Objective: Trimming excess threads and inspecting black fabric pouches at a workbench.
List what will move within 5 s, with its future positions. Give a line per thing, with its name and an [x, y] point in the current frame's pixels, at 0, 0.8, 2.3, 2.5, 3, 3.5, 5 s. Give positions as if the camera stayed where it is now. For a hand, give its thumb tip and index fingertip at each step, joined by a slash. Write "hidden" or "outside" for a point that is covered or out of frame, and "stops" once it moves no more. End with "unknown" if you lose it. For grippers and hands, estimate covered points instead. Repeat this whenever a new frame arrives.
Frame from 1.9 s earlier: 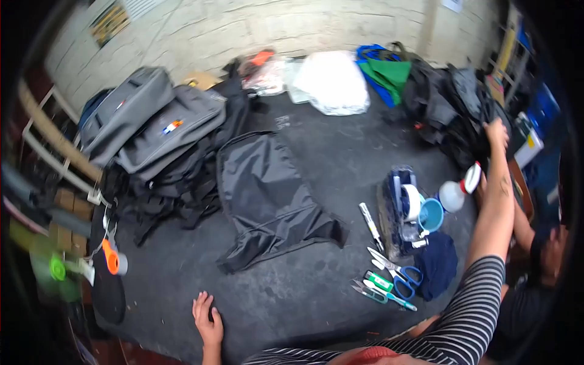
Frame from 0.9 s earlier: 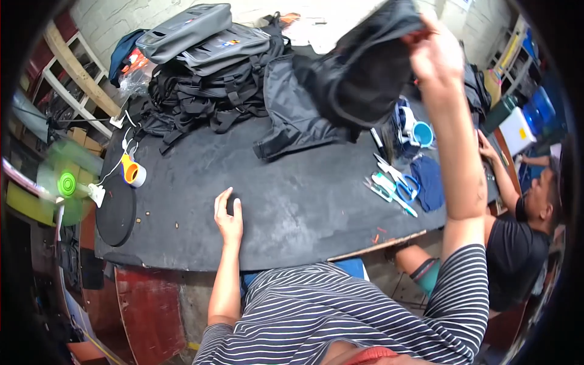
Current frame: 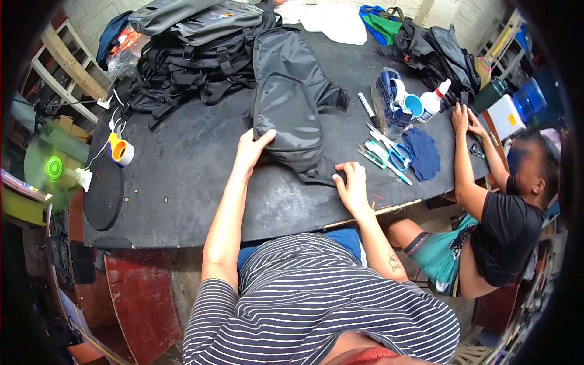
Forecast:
black zippered fabric pouch: [288, 123] [259, 144] [241, 133] [241, 130] [241, 133] stops
blue-handled scissors: [391, 147] [391, 147] [401, 148] [409, 149] [319, 192] [310, 191] [315, 190]
left hand: [273, 132]/[271, 134] [239, 160]/[227, 142] [268, 181]/[280, 184] [281, 170]/[285, 169] [287, 166]/[282, 151] [285, 165]/[276, 152] [280, 161]/[278, 152]
right hand: [337, 178]/[339, 169] [317, 179]/[315, 171] [410, 161]/[412, 156] [407, 166]/[406, 161] [317, 210]/[314, 209] [308, 209]/[306, 209] [306, 201]/[310, 210]

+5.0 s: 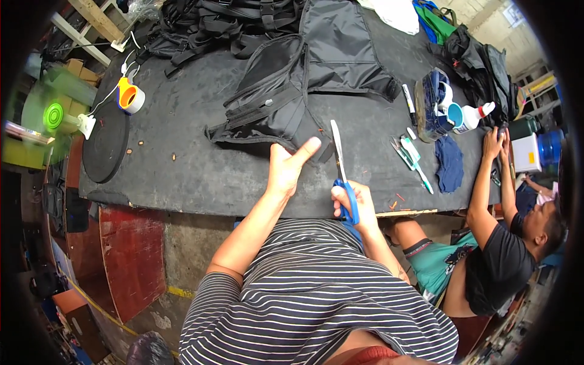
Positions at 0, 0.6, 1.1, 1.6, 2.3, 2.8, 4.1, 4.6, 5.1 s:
black zippered fabric pouch: [268, 99] [261, 99] [261, 102] [261, 102] [271, 101] [232, 126] [239, 115] stops
blue-handled scissors: [343, 178] [342, 196] [334, 186] [334, 186] [372, 196] [351, 185] [338, 175] stops
left hand: [315, 140]/[313, 129] [283, 128]/[278, 149] [278, 130]/[269, 154] [279, 135]/[271, 158] [250, 134]/[253, 122] [280, 103]/[264, 98] [311, 134]/[305, 128] [311, 136]/[302, 125] [312, 135]/[305, 132]
right hand: [332, 189]/[333, 198] [346, 212]/[350, 215] [339, 200]/[348, 204] [337, 209]/[358, 202] [374, 215]/[382, 214] [349, 198]/[354, 207] [335, 201]/[330, 189] [327, 197]/[330, 188] [327, 191]/[333, 192]

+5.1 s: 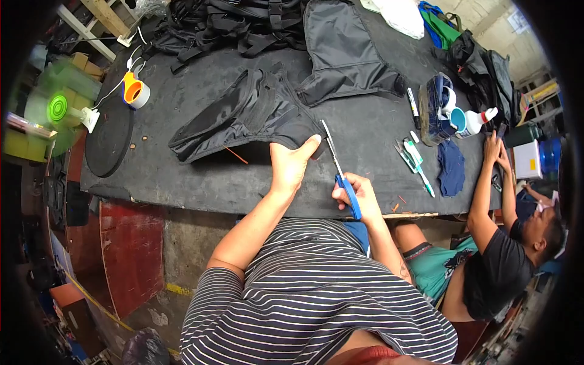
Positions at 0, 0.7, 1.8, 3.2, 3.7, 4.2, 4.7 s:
black zippered fabric pouch: [244, 114] [244, 115] [231, 114] [227, 117] [229, 126] [227, 108] [225, 111]
blue-handled scissors: [341, 174] [342, 169] [338, 182] [316, 174] [365, 158] [386, 155] [387, 155]
left hand: [317, 135]/[310, 131] [317, 140]/[309, 128] [279, 156]/[274, 139] [273, 166]/[266, 150] [232, 167]/[227, 171] [204, 127]/[201, 128] [194, 125]/[167, 104]
right hand: [330, 191]/[336, 192] [329, 184]/[334, 186] [351, 198]/[353, 198] [323, 192]/[343, 185] [362, 178]/[371, 174] [392, 164]/[400, 159] [410, 165]/[414, 159]

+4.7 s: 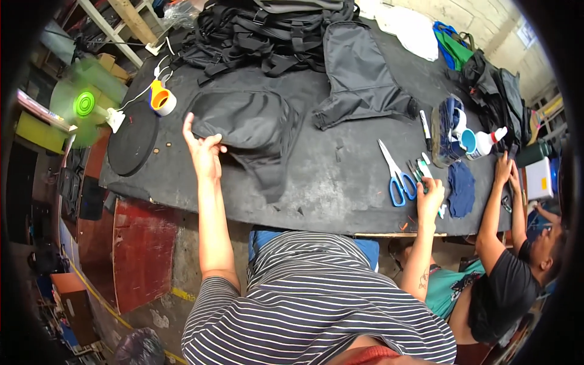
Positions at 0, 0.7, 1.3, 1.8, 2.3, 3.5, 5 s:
black zippered fabric pouch: [246, 126] [282, 161] [266, 155] [272, 140] [274, 140] [284, 161] [287, 161]
green thread snips: [416, 172] [436, 180] [365, 160] [337, 162] [336, 161] [351, 170] [362, 179]
left hand: [217, 136]/[193, 115] [273, 156]/[271, 136] [316, 180]/[317, 160] [309, 162]/[313, 146] [307, 168]/[309, 152] [333, 186]/[335, 178] [336, 189]/[334, 188]
right hand: [420, 185]/[424, 179] [438, 183]/[437, 178] [355, 167]/[360, 158] [330, 172]/[339, 153] [325, 170]/[333, 150] [339, 167]/[347, 164] [361, 188]/[367, 177]

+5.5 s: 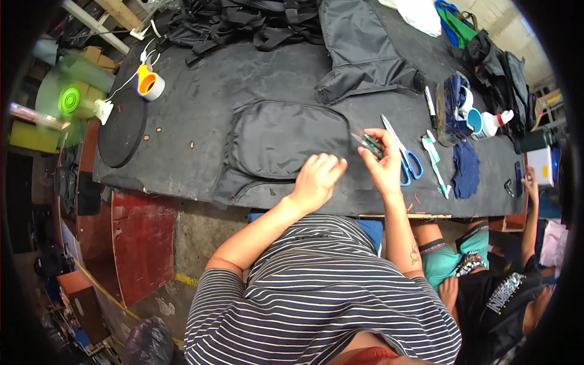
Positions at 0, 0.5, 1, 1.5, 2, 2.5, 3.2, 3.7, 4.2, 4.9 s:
black zippered fabric pouch: [285, 141] [282, 128] [283, 126] [283, 123] [283, 126] [283, 126] [280, 126] [280, 125] [282, 115] [285, 140]
green thread snips: [369, 144] [332, 146] [286, 174] [286, 175] [364, 150] [361, 156] [338, 131] [331, 130] [366, 131] [343, 137]
left hand: [336, 181]/[345, 167] [251, 179]/[253, 171] [263, 178]/[254, 166] [267, 177]/[257, 164] [235, 158]/[230, 148] [244, 123]/[244, 117] [309, 123]/[313, 117] [307, 121]/[311, 114] [313, 140]/[307, 140] [310, 132]/[305, 127]
right hand: [360, 151]/[367, 134] [325, 156]/[330, 139] [299, 177]/[294, 164] [299, 178]/[293, 168] [352, 148]/[360, 136] [354, 155]/[358, 152] [342, 138]/[346, 127] [337, 133]/[340, 127] [346, 137]/[350, 132] [325, 146]/[326, 141]

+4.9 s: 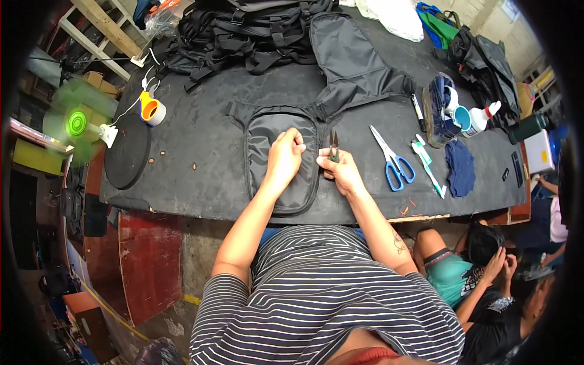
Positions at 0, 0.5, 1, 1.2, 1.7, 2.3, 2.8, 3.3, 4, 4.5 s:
black zippered fabric pouch: [280, 157] [281, 156] [281, 156] [280, 155] [281, 156] [280, 147] [259, 132] [262, 124] [274, 129] [262, 141]
green thread snips: [334, 149] [350, 140] [360, 145] [364, 147] [327, 157] [362, 150] [381, 155] [356, 156] [319, 117] [306, 142]
left hand: [302, 147]/[297, 142] [307, 154]/[307, 146] [305, 156]/[308, 145] [310, 158]/[311, 151] [309, 158]/[309, 155] [312, 161]/[303, 163] [242, 163]/[230, 157] [288, 179]/[289, 164] [239, 126]/[246, 113] [251, 129]/[252, 120]
right hand: [318, 159]/[319, 154] [345, 143]/[333, 148] [392, 128]/[392, 120] [351, 153]/[363, 134] [333, 161]/[332, 151] [353, 152]/[352, 158] [384, 143]/[364, 139] [343, 159]/[340, 158] [299, 131]/[302, 106] [278, 168]/[279, 124]

